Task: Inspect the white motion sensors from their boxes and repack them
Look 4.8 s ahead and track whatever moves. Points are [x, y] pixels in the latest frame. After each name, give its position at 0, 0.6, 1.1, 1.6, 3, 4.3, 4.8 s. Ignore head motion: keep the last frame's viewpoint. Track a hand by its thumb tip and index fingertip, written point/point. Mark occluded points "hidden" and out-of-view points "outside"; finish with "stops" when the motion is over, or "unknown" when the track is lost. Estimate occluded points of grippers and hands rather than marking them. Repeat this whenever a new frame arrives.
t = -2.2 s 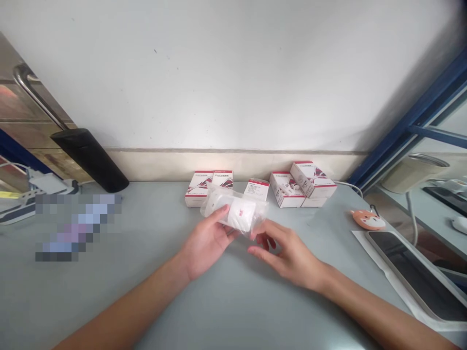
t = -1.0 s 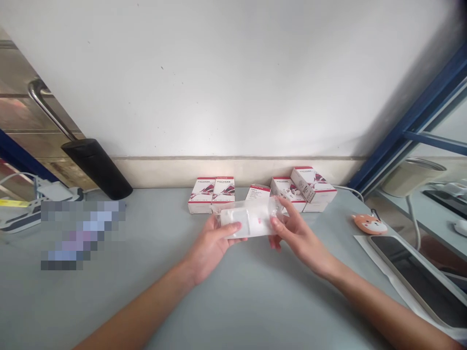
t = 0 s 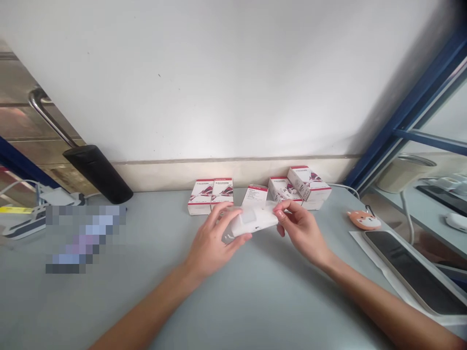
white motion sensor in clear plastic bag: [251, 220] [251, 237] [259, 223] [245, 220] [285, 182] [262, 225] [260, 222]
white and red cardboard box: [255, 196] [255, 196] [255, 196] [255, 196] [267, 224] [257, 240] [258, 241]
left hand: [247, 235]/[245, 215] [240, 218]/[249, 241] [251, 229]/[250, 225] [228, 209]/[237, 213] [271, 239]/[263, 199] [255, 226]/[259, 227] [244, 224]/[255, 230]
right hand: [277, 210]/[277, 217] [277, 217]/[275, 209] [280, 207]/[279, 204] [272, 237]/[265, 227] [290, 202]/[298, 186] [283, 231]/[266, 224] [278, 235]/[271, 239]

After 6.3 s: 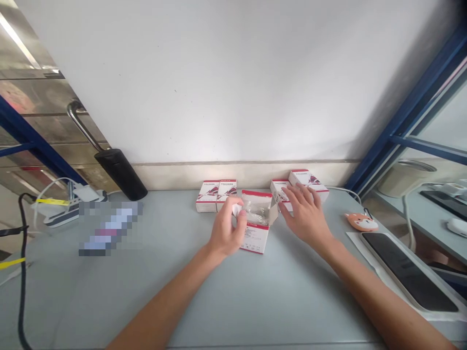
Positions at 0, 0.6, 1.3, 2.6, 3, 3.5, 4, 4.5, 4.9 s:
small white mounting bracket: hidden hidden hidden hidden [292, 198] [262, 213] [258, 213] [258, 211] hidden
left hand: [242, 212]/[243, 209] [259, 227]/[244, 206] [262, 228]/[249, 205] [261, 223]/[257, 219] [261, 224]/[257, 218] [261, 223]/[259, 216] [261, 221]/[251, 206] [257, 218]/[259, 200] [255, 218]/[249, 207]
right hand: [284, 203]/[281, 192] [288, 200]/[281, 195] [265, 215]/[251, 213] [302, 198]/[288, 195] [293, 199]/[285, 195] [272, 213]/[269, 213] [273, 211]/[269, 207] [272, 209]/[270, 196] [269, 215]/[265, 207]

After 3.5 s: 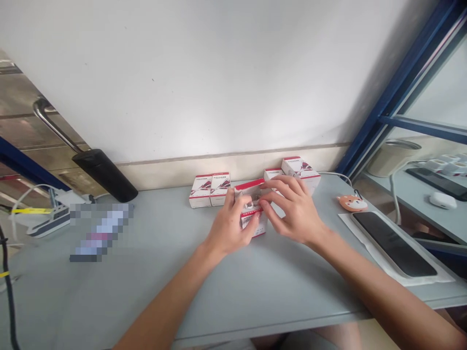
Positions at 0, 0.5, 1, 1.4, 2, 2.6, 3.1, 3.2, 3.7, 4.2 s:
white and red cardboard box: [252, 218] [254, 218] [254, 218] [251, 215] [238, 199] [199, 181] stops
white and red cardboard box: [273, 176] [273, 176] [273, 176] [273, 176] [273, 176] [273, 176] [273, 176] [272, 177] [266, 181] [252, 187]
left hand: [254, 213]/[251, 207] [254, 212]/[243, 198] [250, 209]/[250, 191] [248, 209]/[241, 199] [217, 187]/[217, 192] [184, 186]/[190, 180] [183, 183]/[190, 178] [183, 183]/[190, 178] [184, 186]/[180, 179] [240, 201]/[231, 190]
right hand: [265, 203]/[262, 203] [265, 200]/[261, 197] [264, 199]/[261, 186] [262, 205]/[257, 197] [251, 224]/[252, 185] [207, 201]/[198, 192] [220, 187]/[214, 179] [248, 179]/[244, 172] [267, 195]/[263, 190] [256, 196]/[254, 189]

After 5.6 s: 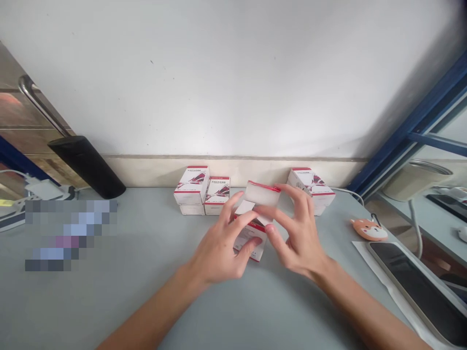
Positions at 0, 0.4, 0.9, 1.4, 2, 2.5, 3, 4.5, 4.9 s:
white and red cardboard box: [252, 233] [253, 235] [245, 226] [247, 224] [245, 217] [243, 218] [242, 216] [253, 223] [258, 224]
left hand: [251, 237]/[259, 216] [251, 237]/[245, 205] [250, 229]/[248, 220] [249, 227]/[250, 217] [244, 222]/[241, 209] [246, 223]/[241, 210] [241, 219]/[234, 204] [252, 224]/[260, 206] [256, 226]/[264, 208]
right hand: [271, 222]/[258, 213] [290, 223]/[282, 224] [265, 218]/[260, 214] [264, 213]/[264, 210] [269, 214]/[268, 211] [268, 227]/[255, 221] [279, 202]/[278, 204] [286, 202]/[282, 205] [297, 202]/[294, 187]

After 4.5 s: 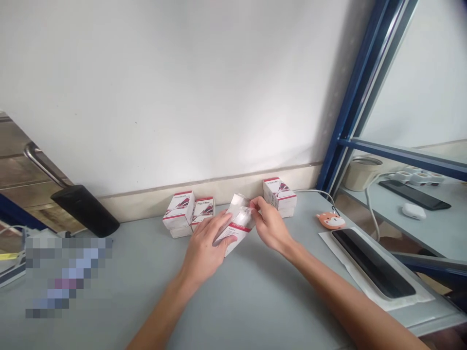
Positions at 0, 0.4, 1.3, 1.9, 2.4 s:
white and red cardboard box: [231, 233] [234, 233] [244, 207] [232, 211] [232, 211]
white motion sensor with antenna: [242, 216] [245, 215] [269, 202] [234, 245] [222, 247]
clear plastic bag: [245, 212] [248, 210] [274, 197] [255, 203] [235, 188]
left hand: [229, 234]/[231, 218] [231, 235]/[232, 218] [246, 210]/[249, 197] [224, 239]/[235, 239] [213, 236]/[232, 235]
right hand: [255, 210]/[252, 214] [259, 209]/[255, 198] [294, 185]/[294, 184] [275, 196]/[279, 197] [243, 183]/[246, 177]

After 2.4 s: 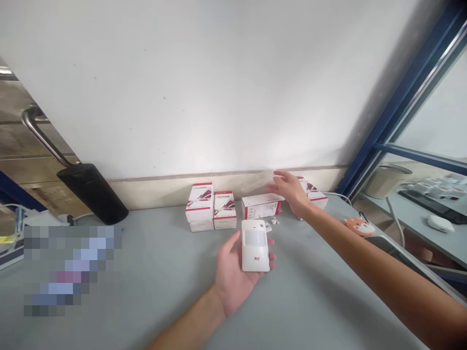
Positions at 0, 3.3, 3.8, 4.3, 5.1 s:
white motion sensor with antenna: [255, 245] [258, 255] stops
left hand: [245, 232]/[263, 232] [249, 246]/[264, 247] stops

